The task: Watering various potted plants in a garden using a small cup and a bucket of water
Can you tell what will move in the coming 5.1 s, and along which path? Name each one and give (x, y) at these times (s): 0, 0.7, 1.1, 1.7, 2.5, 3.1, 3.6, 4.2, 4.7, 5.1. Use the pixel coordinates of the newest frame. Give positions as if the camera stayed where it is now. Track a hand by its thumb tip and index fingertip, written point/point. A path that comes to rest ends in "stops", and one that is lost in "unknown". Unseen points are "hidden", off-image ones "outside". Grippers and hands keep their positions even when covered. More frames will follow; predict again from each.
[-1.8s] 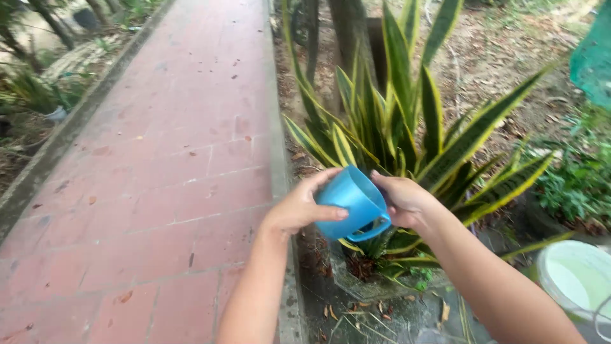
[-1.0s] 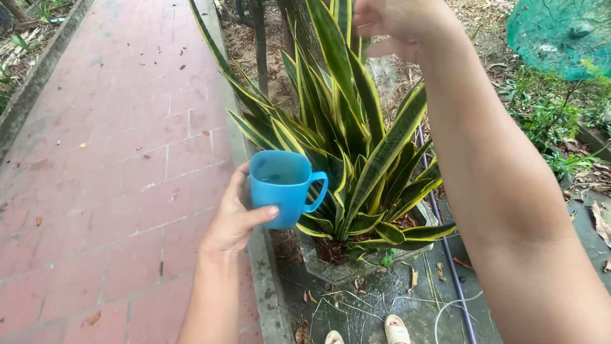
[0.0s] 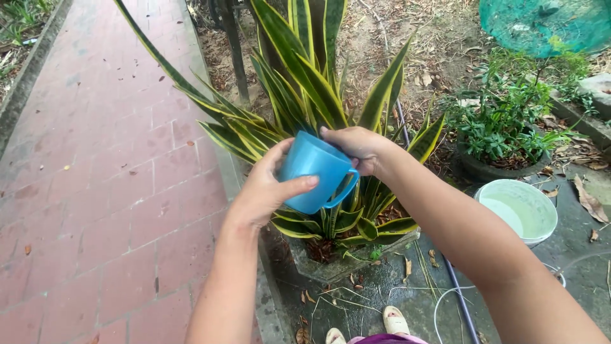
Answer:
blue plastic cup with handle: (314, 173) (300, 177) (288, 195) (274, 226) (198, 192) (196, 222) (241, 270) (350, 272) (417, 201) (343, 186)
left hand: (321, 182)/(299, 140) (298, 186)/(279, 148) (281, 208)/(265, 168) (266, 240)/(255, 196) (187, 204)/(176, 168) (186, 245)/(180, 203) (240, 295)/(225, 250) (353, 306)/(330, 254) (283, 267)/(287, 269) (255, 196)/(263, 198)
right hand: (321, 133)/(325, 146) (341, 86)/(345, 116) (416, 15)/(409, 19) (286, 186)/(289, 200) (189, 24)/(187, 45) (201, 163)/(200, 166) (282, 213)/(280, 217) (385, 273)/(390, 285) (446, 230)/(441, 231) (365, 204)/(368, 204)

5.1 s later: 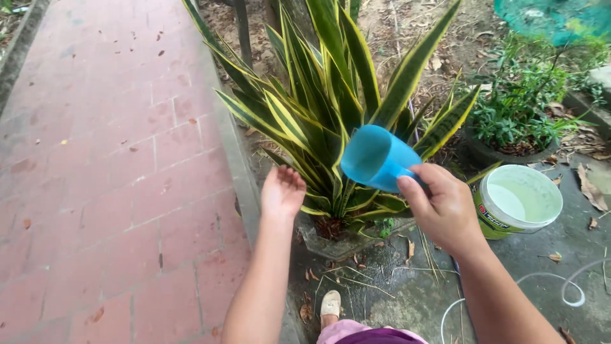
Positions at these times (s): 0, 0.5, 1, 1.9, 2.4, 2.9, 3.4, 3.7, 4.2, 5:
blue plastic cup with handle: (378, 160) (294, 91) (359, 100) (356, 97) (446, 139) (444, 136) (419, 83) (480, 122) (583, 197) outside
left hand: (274, 168)/(282, 171) (265, 107)/(270, 114) (266, 69)/(269, 68) (298, 113)/(301, 109) outside/(304, 8) (341, 68)/(352, 76) (343, 80)/(355, 70) outside/(322, 22) (365, 132)/(373, 136) (280, 273)/(286, 273)
right hand: (403, 179)/(404, 180) (310, 96)/(321, 109) (391, 108)/(390, 130) (390, 100)/(383, 113) (480, 156)/(469, 168) (457, 154)/(457, 156) (459, 90)/(442, 105) (511, 141)/(496, 154) outside/(600, 231) outside

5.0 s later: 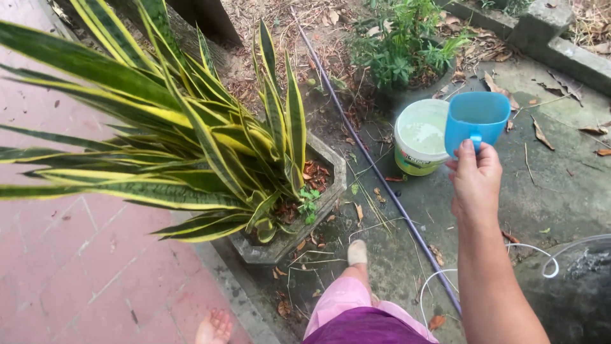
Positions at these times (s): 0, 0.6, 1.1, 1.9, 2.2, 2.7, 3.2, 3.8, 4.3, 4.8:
blue plastic cup with handle: (475, 122) (432, 11) outside outside outside outside outside outside outside outside
left hand: (208, 309)/(215, 306) (280, 264)/(273, 257) (314, 275)/(295, 268) (233, 59)/(231, 53) (208, 47)/(207, 36) outside/(194, 27) (217, 75)/(219, 60) (247, 34)/(238, 67) (241, 90)/(248, 80) (207, 21)/(201, 53)
right hand: (467, 142)/(464, 147) (445, 29)/(438, 40) outside/(387, 7) outside outside outside outside outside outside outside

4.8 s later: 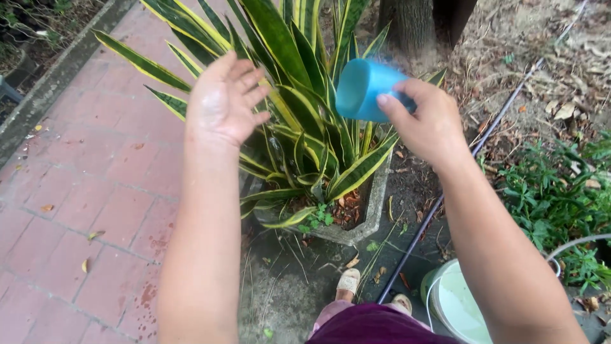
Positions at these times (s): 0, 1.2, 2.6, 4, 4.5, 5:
blue plastic cup with handle: (370, 91) (425, 59) (483, 53) (491, 315) (472, 319) (483, 304)
left hand: (237, 57)/(250, 66) outside (294, 25)/(291, 15) (366, 247)/(364, 243) unknown
right hand: (383, 95)/(389, 99) (440, 64)/(446, 71) (517, 67)/(494, 96) (481, 312)/(478, 316) (459, 320)/(457, 326) (502, 316)/(490, 324)

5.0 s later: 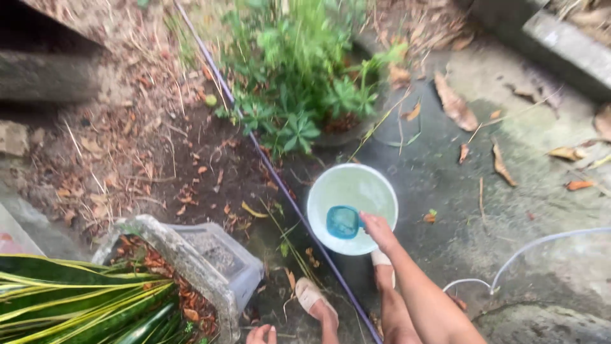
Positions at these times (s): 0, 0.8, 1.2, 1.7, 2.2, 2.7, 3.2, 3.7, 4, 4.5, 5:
blue plastic cup with handle: (344, 222) outside outside outside outside outside outside outside outside outside outside
left hand: (274, 323)/(268, 320) (267, 270)/(269, 274) (273, 233)/(280, 235) (324, 56)/(325, 57) outside outside outside outside outside outside outside
right hand: (360, 212)/(363, 227) outside outside outside outside outside outside outside outside outside outside

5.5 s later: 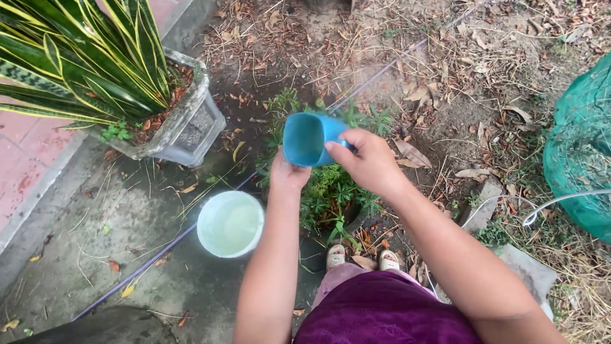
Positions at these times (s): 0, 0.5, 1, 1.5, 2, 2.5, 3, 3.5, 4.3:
blue plastic cup with handle: (313, 140) (375, 118) (373, 130) (321, 153) (392, 121) (375, 135) (327, 151) (389, 127) (373, 150)
left hand: (279, 144)/(291, 142) (235, 59)/(260, 58) (262, 165)/(272, 160) (298, 153)/(306, 153) (317, 88)/(335, 92) (272, 145)/(282, 143) (295, 154)/(300, 158) (243, 61)/(268, 61) (326, 147)/(338, 149)
right hand: (331, 144)/(340, 159) (401, 129)/(411, 149) (395, 138)/(402, 159) (340, 158)/(346, 171) (412, 131)/(411, 149) (394, 146)/(398, 163) (343, 155)/(351, 171) (415, 141)/(421, 158) (389, 156)/(395, 169)

